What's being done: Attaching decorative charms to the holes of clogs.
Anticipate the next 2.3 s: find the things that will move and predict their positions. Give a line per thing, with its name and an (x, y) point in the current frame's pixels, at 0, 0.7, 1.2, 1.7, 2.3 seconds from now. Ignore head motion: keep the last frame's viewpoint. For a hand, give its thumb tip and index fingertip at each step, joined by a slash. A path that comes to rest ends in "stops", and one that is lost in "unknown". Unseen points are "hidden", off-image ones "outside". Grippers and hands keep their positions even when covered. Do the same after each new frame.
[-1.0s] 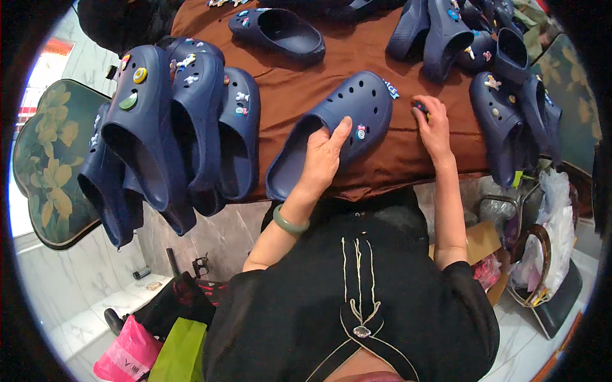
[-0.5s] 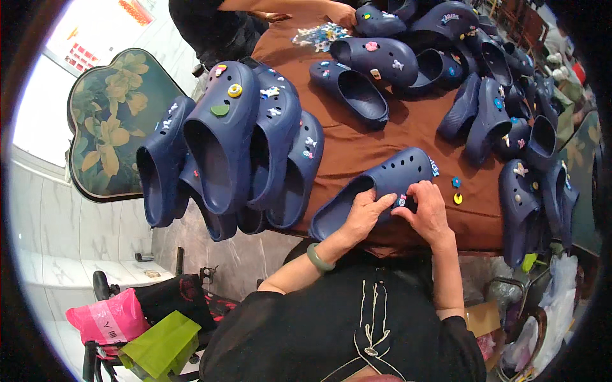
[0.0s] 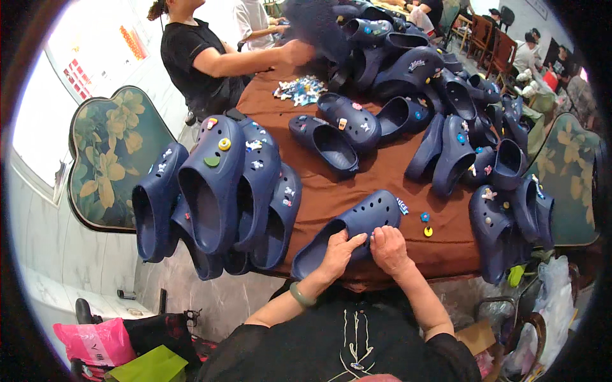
small round pink and blue charm: (373, 236) (426, 219) hidden hidden (415, 220)
blue and white lettering charm: (403, 205) (403, 205) (403, 205) (393, 202) (372, 205)
left hand: (365, 235)/(369, 228) (372, 241)/(372, 224) (354, 237)/(356, 224) (353, 227)/(357, 218) (354, 232)/(358, 221)
right hand: (370, 238)/(375, 233) (413, 228)/(416, 220) (405, 215)/(416, 199) (392, 208)/(395, 201) (376, 223)/(379, 210)

